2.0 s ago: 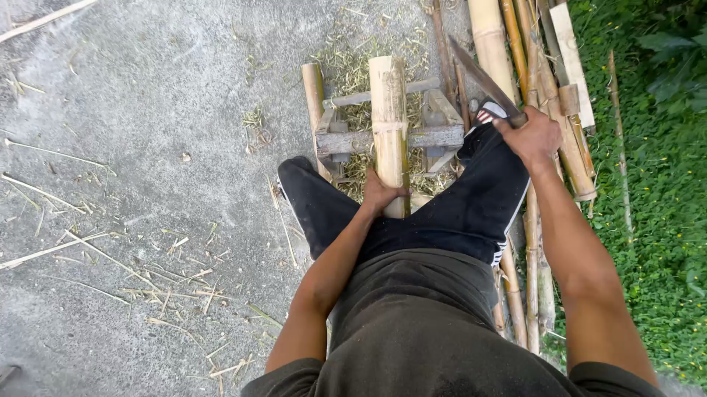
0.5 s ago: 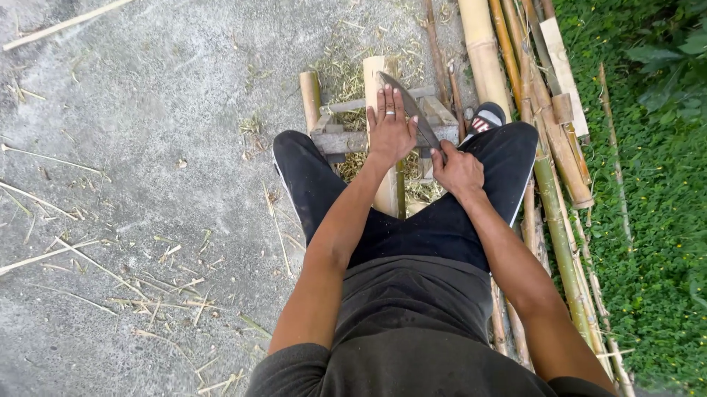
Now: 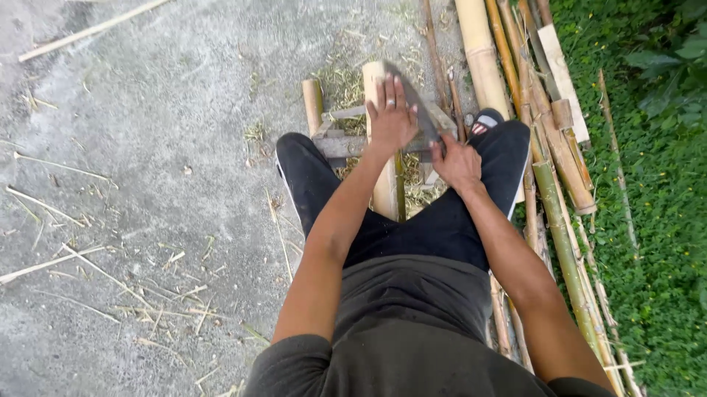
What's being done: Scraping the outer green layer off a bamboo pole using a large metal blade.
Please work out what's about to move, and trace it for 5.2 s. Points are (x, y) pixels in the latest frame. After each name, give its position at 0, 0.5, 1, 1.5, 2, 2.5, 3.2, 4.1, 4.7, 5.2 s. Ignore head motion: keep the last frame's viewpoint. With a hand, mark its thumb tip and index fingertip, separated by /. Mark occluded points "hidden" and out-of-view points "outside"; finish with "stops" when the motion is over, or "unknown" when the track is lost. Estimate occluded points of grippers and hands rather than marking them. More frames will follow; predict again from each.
large metal machete blade: (416, 106) (416, 108) (413, 108) (413, 106) (413, 101) (412, 99) (414, 104) (414, 75) (416, 108) (414, 89)
left hand: (412, 112)/(394, 84) (415, 110)/(396, 84) (413, 113)/(392, 88) (411, 103)/(390, 79) (412, 107)/(395, 81) (410, 97)/(393, 70) (413, 104)/(395, 77) (413, 87)/(395, 53) (413, 103)/(399, 77) (409, 85)/(395, 58)
right hand: (434, 137)/(443, 131) (434, 143)/(442, 135) (432, 142)/(440, 138) (430, 141)/(439, 135) (429, 138)/(440, 139) (426, 130)/(437, 133) (428, 139)/(438, 142) (422, 111)/(427, 118) (430, 142)/(437, 145) (422, 128)/(429, 135)

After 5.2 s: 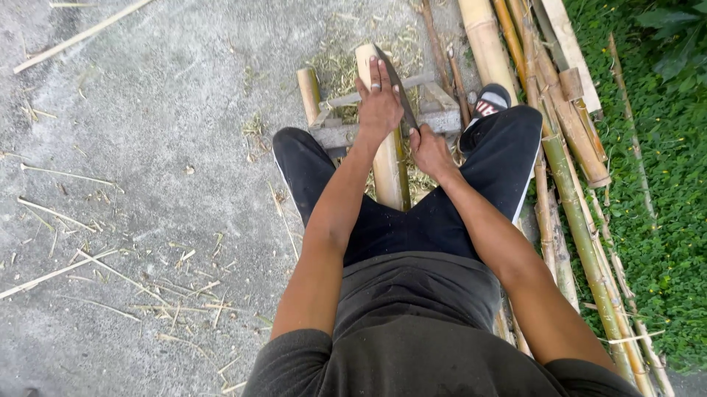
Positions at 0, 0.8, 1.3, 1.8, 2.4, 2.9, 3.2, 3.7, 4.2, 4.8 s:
large metal machete blade: (401, 94) (405, 112) (399, 101) (405, 111) (404, 109) (397, 86) (392, 80) (395, 93) (401, 101) (399, 100)
left hand: (396, 89)/(379, 63) (401, 110)/(385, 83) (394, 96)/(378, 71) (390, 99)/(374, 78) (401, 101)/(386, 74) (397, 80)/(383, 52) (392, 69)/(379, 43) (395, 85)/(384, 57) (389, 93)/(374, 67) (398, 86)/(389, 61)
right hand: (412, 133)/(420, 139) (417, 148)/(424, 152) (410, 136)/(416, 141) (415, 137)/(420, 141) (414, 143)/(418, 150) (408, 121)/(411, 131) (401, 109)/(402, 124) (404, 120)/(406, 132) (412, 123)/(410, 138) (408, 130)/(409, 143)

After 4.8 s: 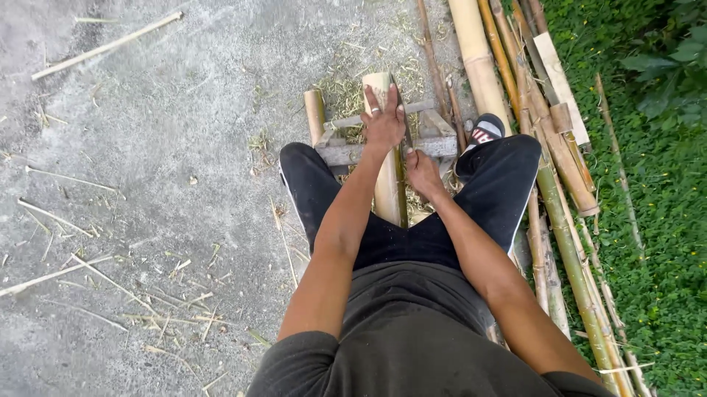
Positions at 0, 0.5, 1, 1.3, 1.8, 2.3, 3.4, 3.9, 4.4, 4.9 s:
large metal machete blade: (403, 118) (404, 132) (404, 121) (401, 130) (402, 125) (402, 126) (404, 135) (402, 129) (403, 132) (402, 135)
left hand: (403, 105)/(395, 81) (404, 119)/(395, 96) (401, 110)/(398, 84) (394, 122)/(377, 97) (401, 112)/(396, 89) (395, 109)/(379, 87) (397, 105)/(363, 79) (405, 107)/(360, 82) (405, 111)/(358, 88) (403, 112)/(358, 90)
right hand: (411, 147)/(412, 160) (412, 165)/(413, 173) (410, 149)/(405, 165) (410, 162)/(405, 177) (406, 157)/(402, 176) (409, 157)/(403, 170) (411, 160)/(405, 176) (410, 155)/(404, 173) (410, 165)/(409, 183) (413, 166)/(412, 185)

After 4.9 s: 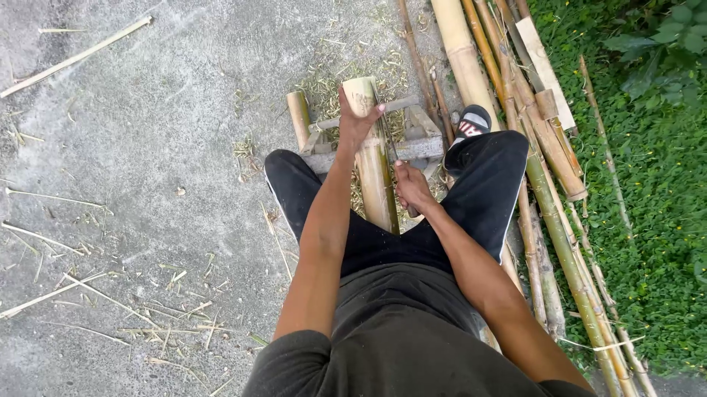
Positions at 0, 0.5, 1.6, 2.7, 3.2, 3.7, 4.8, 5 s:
large metal machete blade: (386, 129) (385, 125) (393, 128) (377, 134) (372, 94) (368, 90) (377, 160) (376, 156)
left hand: (385, 106)/(339, 85) (388, 101)/(338, 89) (377, 108)/(329, 94) (340, 135)/(337, 115) (350, 99)/(333, 102) (348, 92)/(328, 95) (357, 166)/(340, 168) (356, 162)/(339, 163)
right hand: (398, 159)/(398, 179) (396, 150)/(394, 172) (400, 151)/(392, 168) (408, 135)/(411, 125) (406, 98)/(406, 89) (400, 93)/(402, 88) (410, 168)/(411, 157) (409, 158)/(408, 147)

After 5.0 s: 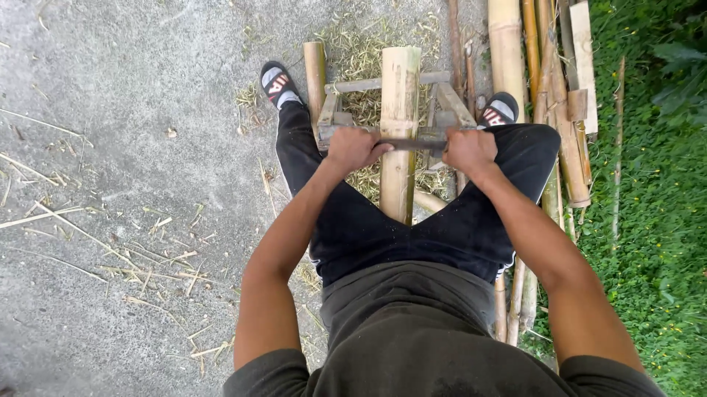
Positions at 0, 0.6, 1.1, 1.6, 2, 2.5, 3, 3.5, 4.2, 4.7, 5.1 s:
large metal machete blade: (413, 144) (418, 64) (415, 115) (417, 116) (414, 126) (419, 141) (418, 90) (420, 79) (422, 91) (423, 121) (423, 130)
left hand: (392, 148)/(371, 143) (389, 59)/(377, 52) (386, 113)/(376, 106) (389, 112)/(377, 111) (385, 126)/(377, 116) (389, 138)/(383, 135) (391, 89)/(380, 85) (393, 77)/(378, 71) (396, 91)/(380, 88) (393, 121)/(382, 119) (392, 133)/(383, 128)
right hand: (447, 154)/(448, 140) (456, 79)/(460, 72) (453, 123)/(458, 116) (451, 126)/(456, 116) (453, 132)/(456, 122) (453, 154)/(457, 146) (455, 105)/(460, 92) (459, 89)/(465, 79) (462, 100)/(466, 92) (464, 124)/(468, 117) (459, 144)/(464, 134)

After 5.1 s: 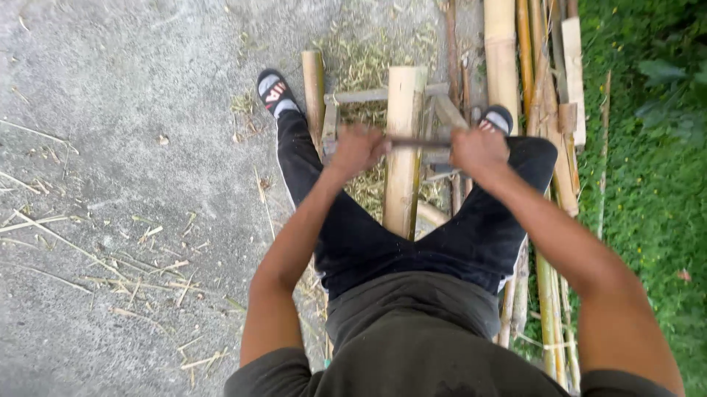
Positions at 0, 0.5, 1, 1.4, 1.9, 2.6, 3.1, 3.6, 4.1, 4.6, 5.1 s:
large metal machete blade: (421, 142) (426, 73) (418, 143) (426, 76) (422, 116) (423, 97) (419, 135) (414, 131) (416, 115) (415, 151) (417, 145)
left hand: (390, 145)/(381, 139) (401, 69)/(390, 61) (393, 144)/(382, 136) (400, 74)/(388, 66) (397, 115)/(389, 107) (399, 93)/(392, 84) (396, 132)/(387, 127) (392, 123)/(381, 120) (392, 115)/(381, 110) (394, 151)/(384, 143) (394, 140)/(386, 133)
right hand: (455, 157)/(461, 147) (460, 87)/(463, 78) (452, 154)/(453, 141) (457, 91)/(459, 79) (448, 133)/(454, 123) (449, 112)/(455, 106) (446, 148)/(449, 140) (441, 141)/(446, 129) (446, 129)/(450, 120) (447, 153)/(450, 146) (446, 147)/(448, 138)

